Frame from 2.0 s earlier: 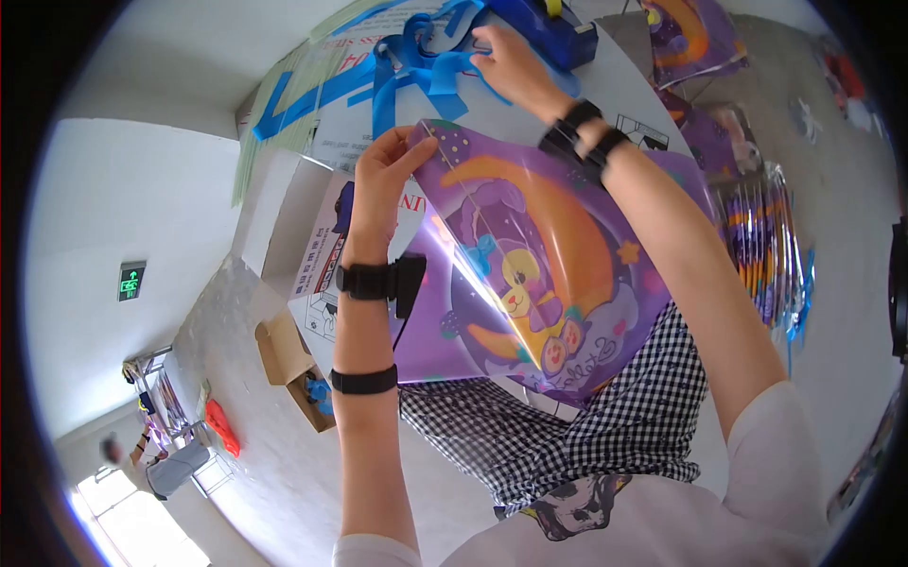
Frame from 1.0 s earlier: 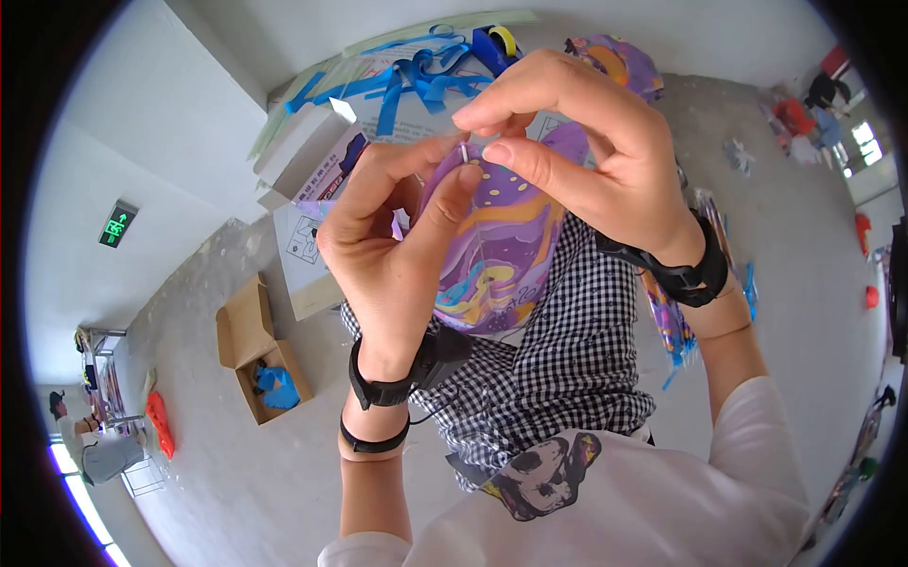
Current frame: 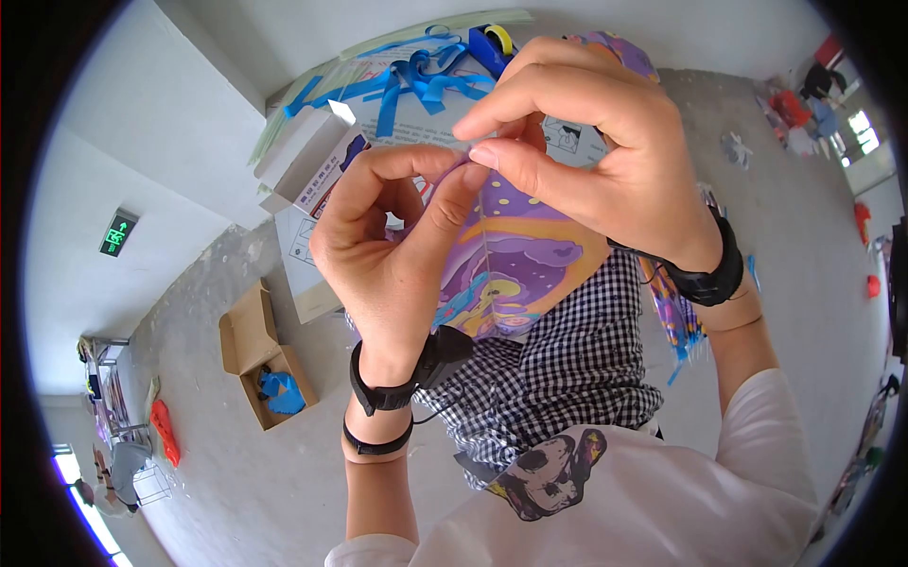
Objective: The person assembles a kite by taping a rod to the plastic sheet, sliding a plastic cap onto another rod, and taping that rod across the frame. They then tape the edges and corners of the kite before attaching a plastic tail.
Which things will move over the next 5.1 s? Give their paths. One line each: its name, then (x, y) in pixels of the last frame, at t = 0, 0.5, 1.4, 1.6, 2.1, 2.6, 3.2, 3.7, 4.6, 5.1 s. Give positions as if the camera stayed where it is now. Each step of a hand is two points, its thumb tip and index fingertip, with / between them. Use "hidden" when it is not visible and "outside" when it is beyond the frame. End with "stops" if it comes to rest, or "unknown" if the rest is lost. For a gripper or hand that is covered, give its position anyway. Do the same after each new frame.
purple printed kite sheet with spine: (492, 269) (517, 255) (527, 214) (502, 220) (490, 213) (496, 220) (512, 222) (534, 251) (531, 248) (513, 329)
piece of clear tape: hidden hidden hidden hidden hidden (522, 58) (524, 65) (522, 54) (525, 72) (531, 322)
left hand: (472, 173)/(446, 165) (490, 171)/(448, 163) (485, 237)/(475, 215) (483, 255)/(472, 231) (476, 241)/(467, 218) (485, 250)/(472, 225) (496, 248)/(491, 222) (520, 276)/(517, 242) (517, 269)/(515, 240) (527, 366)/(523, 330)
right hand: (497, 148)/(480, 134) (506, 169)/(506, 153) (534, 38)/(536, 44) (517, 55)/(526, 59) (516, 50)/(523, 51) (524, 61)/(529, 64) (524, 68)/(534, 71) (525, 57)/(526, 61) (542, 84)/(537, 75) (542, 294)/(533, 303)

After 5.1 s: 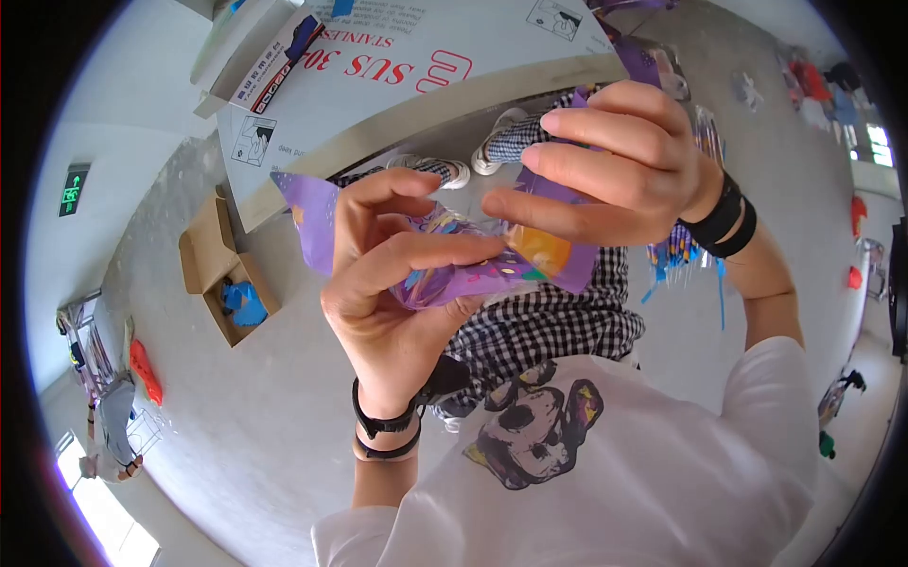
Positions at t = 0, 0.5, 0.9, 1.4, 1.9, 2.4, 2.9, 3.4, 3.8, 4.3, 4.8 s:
purple printed kite sheet with spine: (475, 234) (500, 297) (536, 295) (509, 257) (506, 249) (498, 236) (501, 215) (539, 217) (570, 201) (581, 206) (608, 210)
piece of clear tape: (504, 224) (523, 266) (530, 276) (568, 295) (569, 291) (567, 299) (585, 280) (559, 134) (602, 34) (591, 38) outside
left hand: (494, 286)/(490, 238) (496, 321)/(501, 276) (526, 310)/(519, 280) (548, 337)/(551, 285) (503, 326)/(510, 274) (484, 300)/(498, 245) (481, 265)/(496, 223) (503, 174)/(487, 140) (512, 110)/(488, 83) (540, 82)/(522, 53) (560, 20)/outside
right hand: (522, 186)/(508, 198) (569, 218)/(489, 160) (529, 285)/(529, 252) (595, 276)/(595, 244) (590, 312)/(593, 279) (591, 330)/(559, 272) (602, 318)/(550, 240) (528, 172)/(532, 130) (571, 73)/(588, 45) (623, 33)/(605, 26) outside

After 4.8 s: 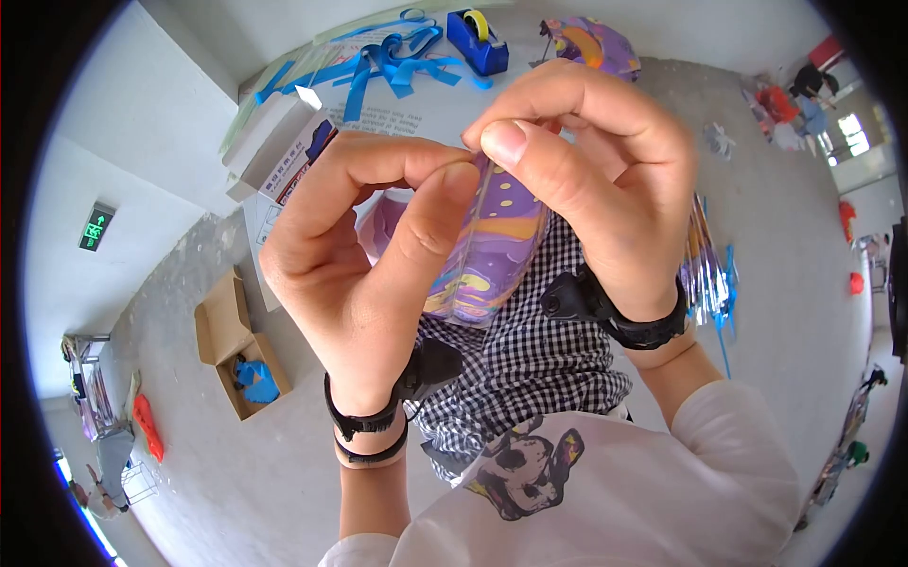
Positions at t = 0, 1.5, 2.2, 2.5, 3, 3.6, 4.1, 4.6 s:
purple printed kite sheet with spine: (482, 262) (498, 255) (508, 250) (482, 242) (448, 214) (394, 190) (425, 206) (433, 192)
piece of clear tape: (482, 159) (502, 159) (531, 136) (515, 119) hidden hidden hidden hidden
left hand: (453, 185)/(442, 166) (468, 162)/(449, 158) (473, 185)/(452, 169) (448, 210)/(405, 165) (291, 197)/(281, 194) (249, 158)/(242, 163) (330, 168)/(325, 163) (397, 242)/(368, 208)
right hand: (502, 140)/(486, 138) (520, 139)/(510, 115) (537, 133)/(528, 107) (518, 102)/(502, 87) (523, 94)/(510, 75) (508, 85)/(506, 76) (506, 110)/(509, 107) (496, 107)/(496, 90)

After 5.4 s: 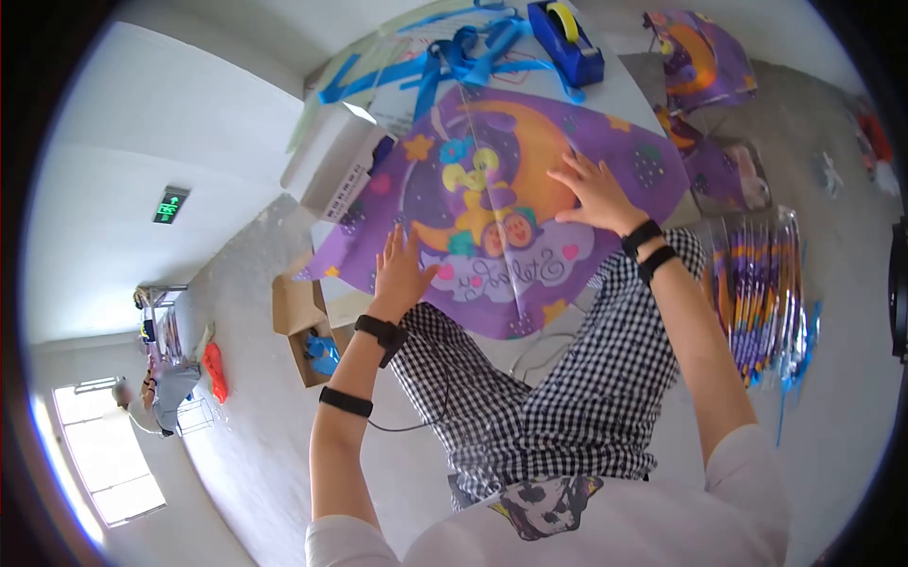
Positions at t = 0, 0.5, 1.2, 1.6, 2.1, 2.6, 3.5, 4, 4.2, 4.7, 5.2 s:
open white cardboard box: (338, 163) (344, 151) (356, 88) (391, 91) (394, 100) stops
thin white rod: hidden hidden hidden hidden hidden hidden (281, 125) (256, 161) (483, 174) (564, 118) (541, 151)
thin white rod: hidden hidden hidden hidden hidden hidden (283, 123) (267, 161) (495, 175) (568, 112) (559, 143)
left hand: (436, 267)/(412, 227) (363, 176)/(350, 162) (363, 114)/(364, 108) (400, 112)/(402, 105) (292, 195)/(289, 192) (294, 153)/(290, 152) (252, 156)/(253, 154) (254, 302)/(255, 294) (425, 314)/(426, 304) (532, 319)/(503, 278) (513, 327)/(485, 280)
right hand: (561, 219)/(553, 171) (558, 207)/(553, 168) (560, 185)/(558, 160) (558, 187)/(555, 164) (560, 183)/(554, 164) (562, 184)/(556, 167) (563, 180)/(556, 164) (545, 195)/(545, 155) (530, 225)/(507, 193) (623, 168)/(612, 160) (589, 174)/(585, 158)

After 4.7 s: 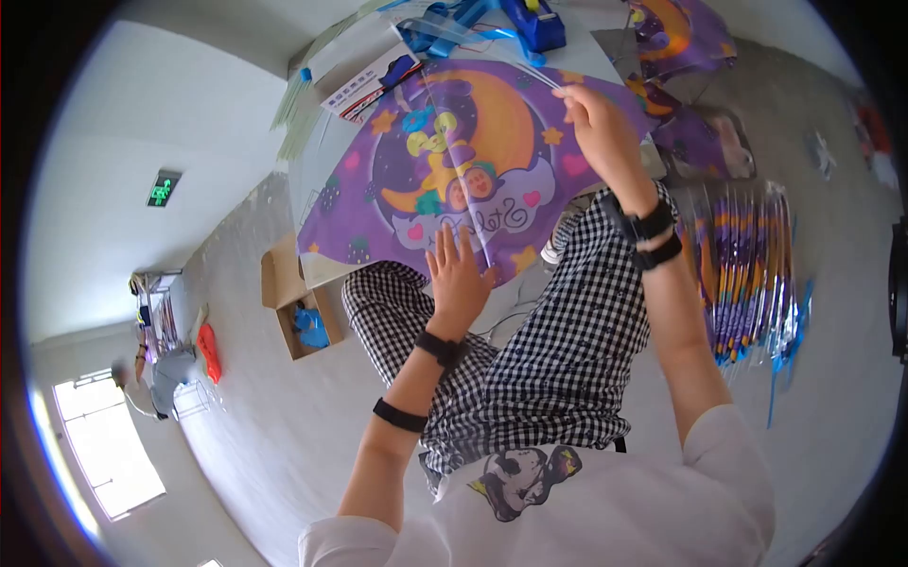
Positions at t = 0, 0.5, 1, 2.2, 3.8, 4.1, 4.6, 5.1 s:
open white cardboard box: (365, 71) (365, 71) (365, 71) (365, 71) (365, 118) stops
thin white rod: (504, 60) (499, 104) (483, 142) (487, 145) (489, 68) (487, 70) (505, 47) (411, 248)
thin white rod: (508, 54) (518, 95) (538, 118) stops
left hand: (493, 270)/(461, 228) (476, 281)/(447, 233) (477, 272)/(453, 233) (461, 266)/(451, 236) (356, 123)/(358, 127) (365, 123)/(359, 120) (336, 100)/(339, 102) (272, 251)/(270, 227)
right hand: (568, 103)/(558, 98) (549, 124)/(545, 109) (535, 142)/(525, 138) (535, 144)/(527, 137) (504, 118)/(490, 122) (503, 119)/(487, 120) (515, 96)/(494, 94) (512, 263)/(507, 262)

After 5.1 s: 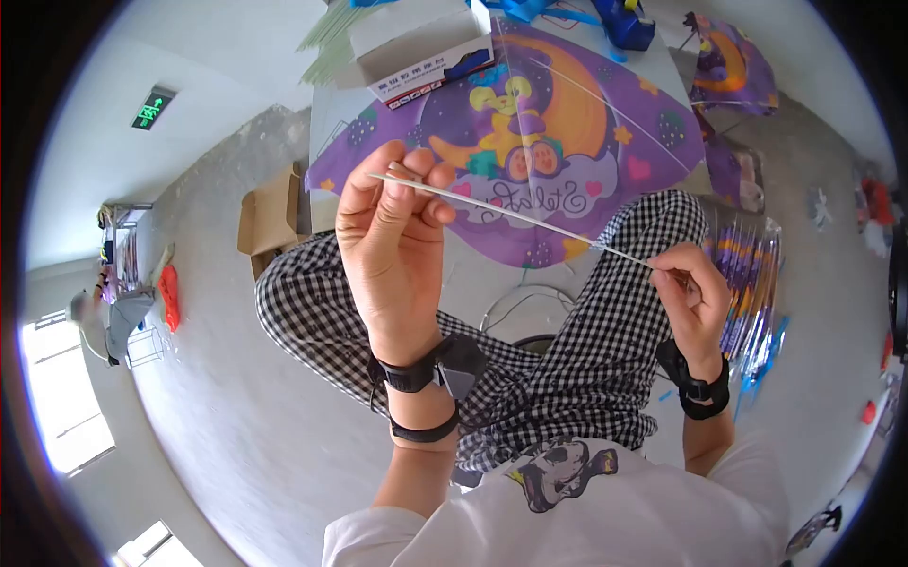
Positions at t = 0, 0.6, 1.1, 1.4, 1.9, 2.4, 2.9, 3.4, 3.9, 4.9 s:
thin white rod: (532, 221) (513, 238) (532, 234) (536, 235) (536, 234) (541, 231) (541, 233) (544, 238) (552, 249) (550, 199)
small clear plastic cap: (402, 172) (376, 197) (396, 191) (398, 193) (401, 195) (398, 189) (399, 193) (404, 196) (415, 189) (411, 129)
left hand: (382, 183)/(386, 143) (361, 210)/(360, 175) (388, 196)/(380, 169) (386, 202)/(383, 169) (394, 199)/(386, 173) (392, 194)/(385, 169) (395, 193)/(383, 169) (401, 199)/(388, 176) (414, 189)/(404, 171) (394, 134)/(402, 99)
right hand: (655, 266)/(653, 265) (651, 289)/(650, 287) (661, 292)/(661, 286) (668, 293)/(666, 287) (670, 293)/(665, 285) (674, 299)/(671, 283) (685, 298)/(681, 284) (680, 307)/(677, 291) (674, 314)/(670, 297) (662, 280)/(660, 265)

